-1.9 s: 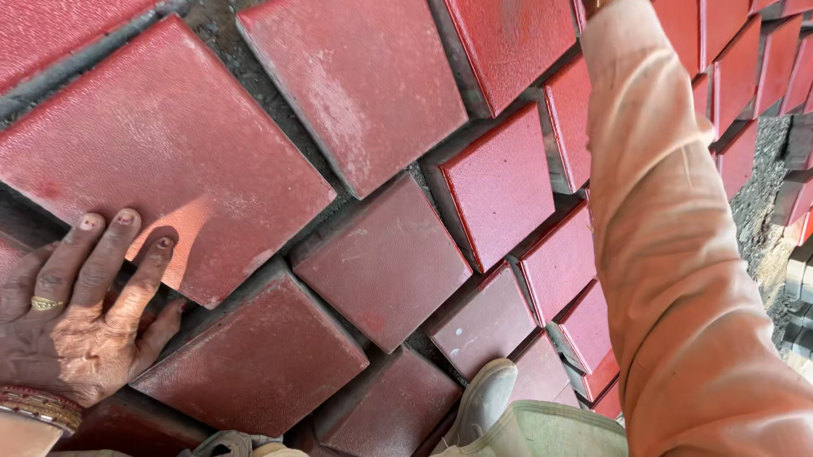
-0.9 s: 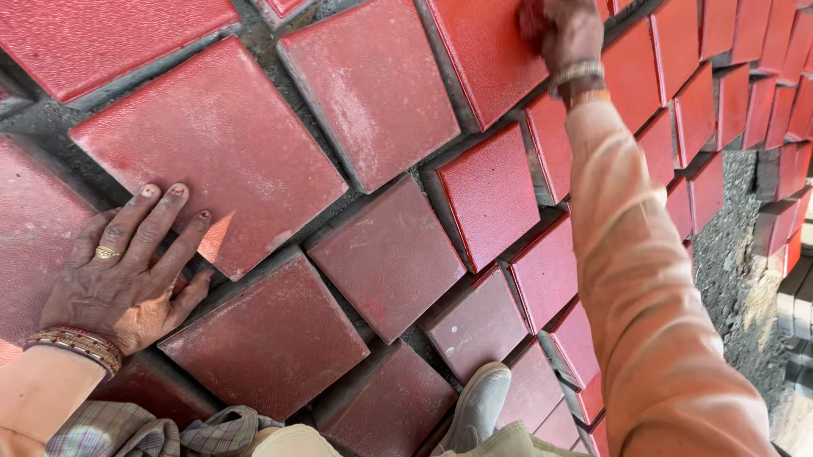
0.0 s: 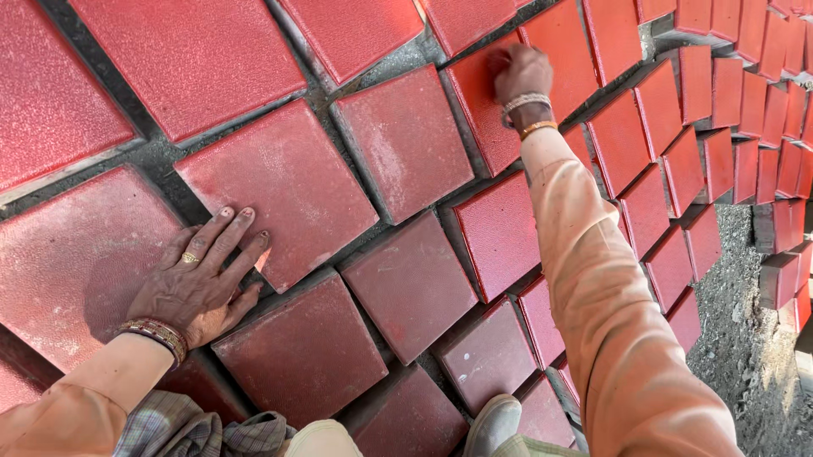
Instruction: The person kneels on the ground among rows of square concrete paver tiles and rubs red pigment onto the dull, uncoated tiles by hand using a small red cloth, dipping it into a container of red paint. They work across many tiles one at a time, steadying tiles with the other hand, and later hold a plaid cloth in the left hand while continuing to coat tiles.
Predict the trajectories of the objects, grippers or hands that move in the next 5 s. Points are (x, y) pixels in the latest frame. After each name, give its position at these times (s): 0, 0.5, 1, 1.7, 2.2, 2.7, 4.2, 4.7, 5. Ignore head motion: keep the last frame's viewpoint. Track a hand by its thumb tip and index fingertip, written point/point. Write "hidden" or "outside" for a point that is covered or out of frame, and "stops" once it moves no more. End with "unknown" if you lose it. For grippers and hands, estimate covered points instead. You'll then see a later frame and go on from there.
small red paint-soaked cloth: (498, 63) (458, 94) (477, 159) (411, 65) (340, 109) (393, 212) (469, 165) (410, 197) (391, 204)
right hand: (509, 66)/(505, 60) (471, 101)/(462, 97) (490, 159)/(489, 153) (414, 65)/(415, 54) (352, 124)/(347, 119) (403, 228)/(395, 217) (477, 174)/(475, 172) (411, 205)/(410, 199) (409, 211)/(405, 203)

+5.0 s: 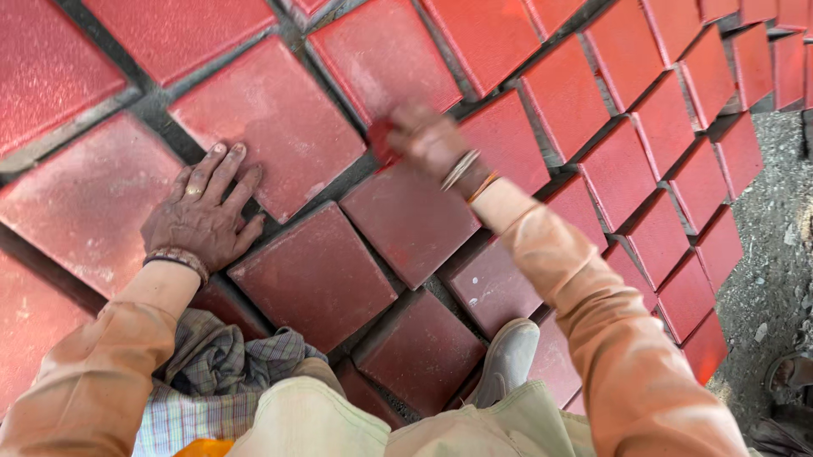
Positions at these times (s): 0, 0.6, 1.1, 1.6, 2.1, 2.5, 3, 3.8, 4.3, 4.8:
small red paint-soaked cloth: (384, 140) (396, 17) (389, 84) (362, 58) (372, 70) (405, 2) (431, 103) (443, 89) (399, 75) (414, 3)
left hand: (261, 222)/(257, 168) (264, 230)/(259, 176) (264, 229)/(260, 179) (270, 221)/(265, 170) (274, 215)/(270, 163) (275, 215)/(273, 160) (277, 213)/(274, 160) (275, 210)/(271, 157) (269, 213)/(264, 161) (263, 222)/(258, 166)
right hand: (403, 145)/(397, 137) (421, 23)/(412, 20) (413, 83)/(400, 77) (375, 74)/(370, 71) (375, 84)/(371, 80) outside (444, 102)/(427, 99) (456, 89)/(447, 82) (406, 75)/(402, 72) outside

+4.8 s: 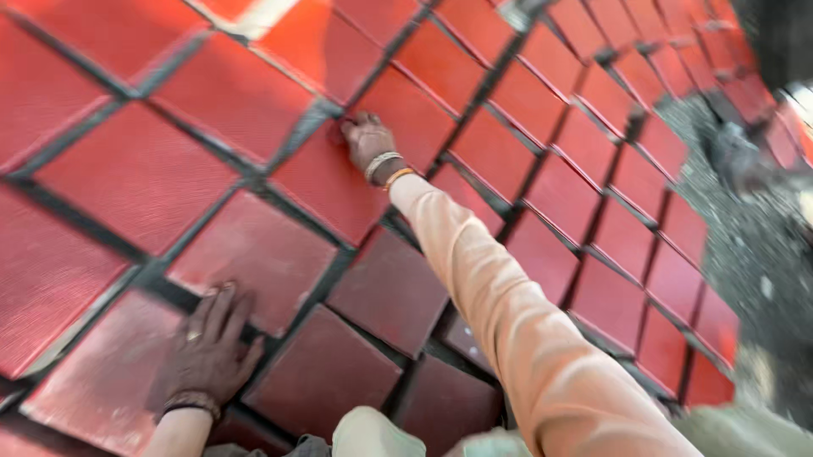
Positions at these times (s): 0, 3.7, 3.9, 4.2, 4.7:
small red paint-soaked cloth: (338, 131) hidden hidden (498, 270) (242, 259)
plaid cloth: (273, 451) outside outside outside outside
left hand: (261, 341)/(245, 293) (275, 450)/(250, 406) (282, 443)/(256, 403) (302, 440)/(259, 393) (304, 452)/(281, 432)

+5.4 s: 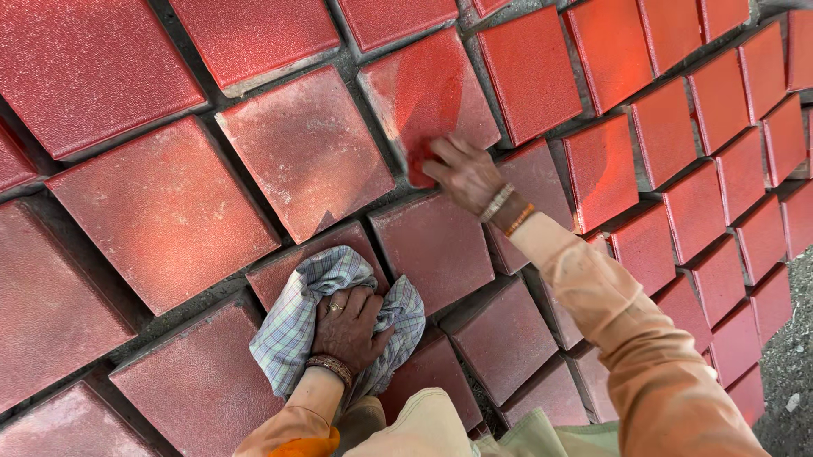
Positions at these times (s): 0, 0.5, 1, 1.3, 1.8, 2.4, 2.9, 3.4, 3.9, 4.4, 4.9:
small red paint-soaked cloth: (423, 165) (486, 143) (432, 171) (497, 128) (463, 42) (367, 69) (427, 174) (383, 52) (481, 145) (401, 51) (406, 144)
right hand: (441, 165)/(431, 157) (500, 164)/(494, 149) (450, 182)/(443, 176) (514, 136)/(513, 128) (479, 41)/(475, 32) (375, 68)/(368, 63) (439, 189)/(431, 181) (410, 31)/(388, 31) (502, 146)/(486, 138) (424, 46)/(407, 39) (409, 152)/(406, 144)

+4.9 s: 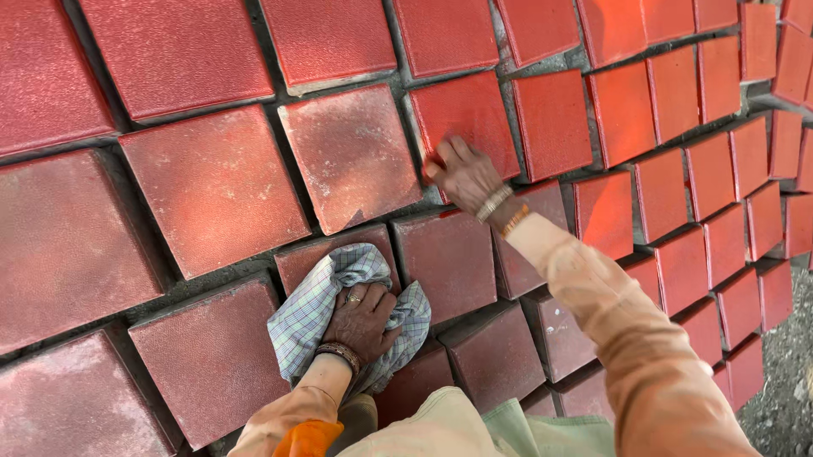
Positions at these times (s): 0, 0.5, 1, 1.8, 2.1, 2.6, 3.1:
small red paint-soaked cloth: (433, 165) (460, 120) (477, 121) (491, 205) (554, 173) (478, 206) (503, 288)
plaid cloth: (346, 315) (349, 312) (343, 313) (337, 313) (245, 342) (202, 373) (210, 368)
left hand: (397, 331)/(392, 300) (399, 328)/(393, 298) (393, 332)/(386, 300) (385, 326)/(375, 301) (278, 355)/(255, 337) (176, 391)/(165, 378) (194, 362)/(163, 366)
right hand: (434, 172)/(432, 165) (470, 121)/(451, 121) (493, 115)/(480, 111) (502, 203)/(494, 194) (562, 172)/(550, 163) (482, 204)/(478, 198) (503, 305)/(504, 297)

